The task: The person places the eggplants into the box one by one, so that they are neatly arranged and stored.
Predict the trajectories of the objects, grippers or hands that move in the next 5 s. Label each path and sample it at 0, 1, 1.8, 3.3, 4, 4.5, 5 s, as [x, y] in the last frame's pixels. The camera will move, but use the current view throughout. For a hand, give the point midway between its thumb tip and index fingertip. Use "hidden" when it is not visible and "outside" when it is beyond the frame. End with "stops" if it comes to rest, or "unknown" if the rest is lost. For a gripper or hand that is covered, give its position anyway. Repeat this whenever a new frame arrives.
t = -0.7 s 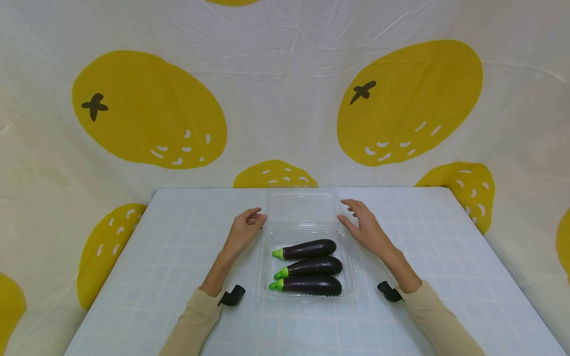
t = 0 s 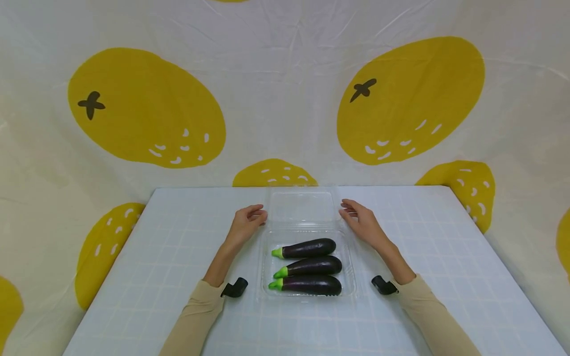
clear plastic clamshell box: [305, 247] [306, 243] [307, 243] [309, 253] [308, 256] stops
left hand: [263, 212] [264, 207] [262, 209] [256, 223] [255, 238] [256, 250] [257, 257]
right hand: [342, 207] [345, 201] [352, 204] [360, 232] [361, 245] [360, 256] [359, 264]

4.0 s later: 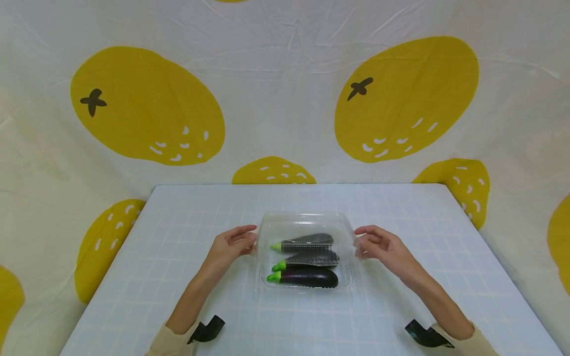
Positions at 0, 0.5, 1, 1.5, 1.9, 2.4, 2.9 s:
left hand: [254, 234] [255, 245] [256, 253] [257, 252] [256, 259] [257, 290] [261, 289]
right hand: [357, 240] [356, 252] [356, 259] [354, 261] [356, 273] [356, 292] [357, 289]

